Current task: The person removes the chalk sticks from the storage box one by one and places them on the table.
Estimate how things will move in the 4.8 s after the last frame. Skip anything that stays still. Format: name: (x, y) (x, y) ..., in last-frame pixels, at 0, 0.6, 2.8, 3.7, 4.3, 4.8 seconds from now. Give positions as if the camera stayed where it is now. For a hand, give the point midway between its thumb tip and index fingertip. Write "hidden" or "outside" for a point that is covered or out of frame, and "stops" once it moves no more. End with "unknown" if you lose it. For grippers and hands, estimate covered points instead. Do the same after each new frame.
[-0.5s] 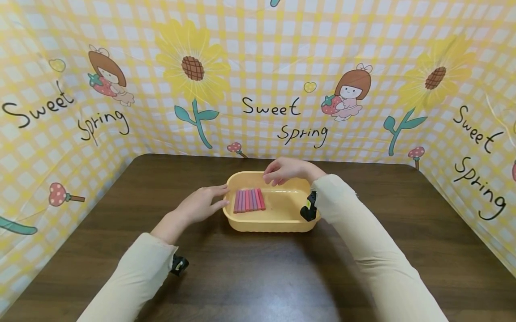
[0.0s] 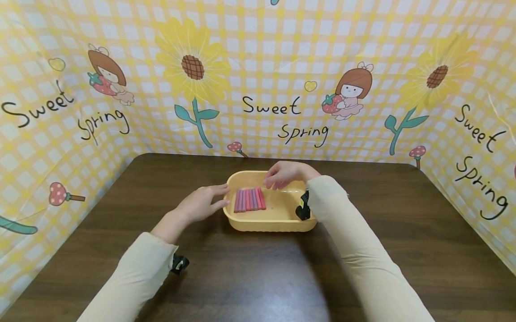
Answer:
reddish-pink chalk stick: (263, 199) (263, 199) (263, 199) (265, 189) (270, 182) (278, 179)
right hand: (257, 183) (256, 188) (256, 200) (258, 190) (263, 183) (271, 181)

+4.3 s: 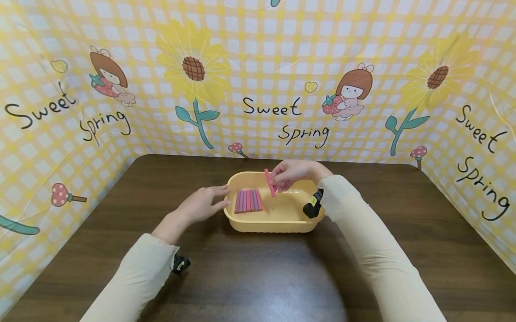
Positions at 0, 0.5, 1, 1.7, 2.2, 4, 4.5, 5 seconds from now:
reddish-pink chalk stick: (270, 182) (278, 180) (287, 182) (310, 185) (328, 186) (331, 207) stops
right hand: (263, 184) (271, 182) (280, 184) (302, 186) (319, 189) (324, 207) (320, 195) (310, 182)

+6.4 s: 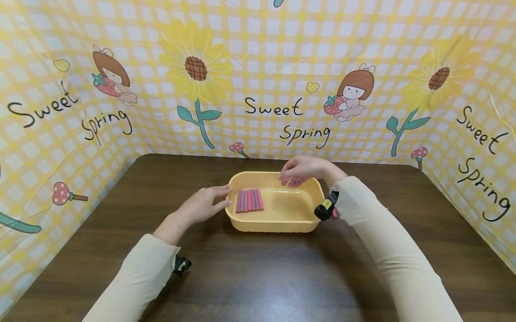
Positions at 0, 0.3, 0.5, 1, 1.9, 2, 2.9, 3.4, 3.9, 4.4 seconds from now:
pink chalk stick: (261, 199) (261, 199) (261, 199) (261, 199) (261, 199) (261, 199) (262, 200) (262, 198) (264, 190) (268, 184)
right hand: (271, 178) (268, 179) (265, 181) (260, 186) (254, 199) (254, 199) (253, 200) (254, 198) (255, 190) (260, 184)

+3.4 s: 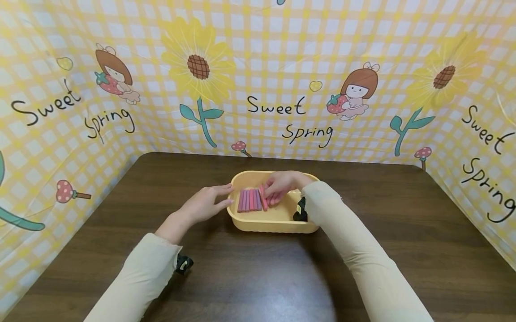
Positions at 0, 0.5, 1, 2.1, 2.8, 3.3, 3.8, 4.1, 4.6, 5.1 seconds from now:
pink chalk stick: (264, 198) (266, 189) (271, 184) (286, 182) (301, 180) (312, 179) (322, 181) (331, 183) (343, 190) (346, 199)
right hand: (256, 197) (257, 189) (262, 183) (279, 183) (293, 180) (303, 179) (313, 181) (321, 184) (333, 190) (336, 198)

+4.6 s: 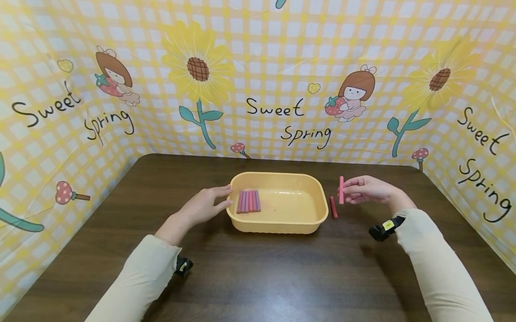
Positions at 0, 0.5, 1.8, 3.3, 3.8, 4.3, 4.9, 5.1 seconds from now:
pink chalk stick: (341, 190) (344, 199) (336, 204) stops
right hand: (331, 191) (335, 199) (332, 205) (297, 178) (280, 177) (271, 180) (262, 186) (259, 189)

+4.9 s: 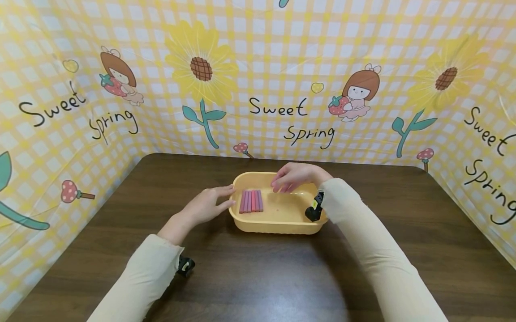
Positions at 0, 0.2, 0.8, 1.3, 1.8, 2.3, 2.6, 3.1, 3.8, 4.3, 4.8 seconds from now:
purple chalk stick: (261, 200) (261, 200) (261, 200) (261, 200) (261, 200) (261, 201) (262, 201) (265, 196) (270, 189) (275, 186) (281, 183)
right hand: (265, 186) (262, 188) (257, 197) (255, 198) (253, 200) (253, 201) (254, 200) (257, 196) (263, 189) (268, 185) (274, 185)

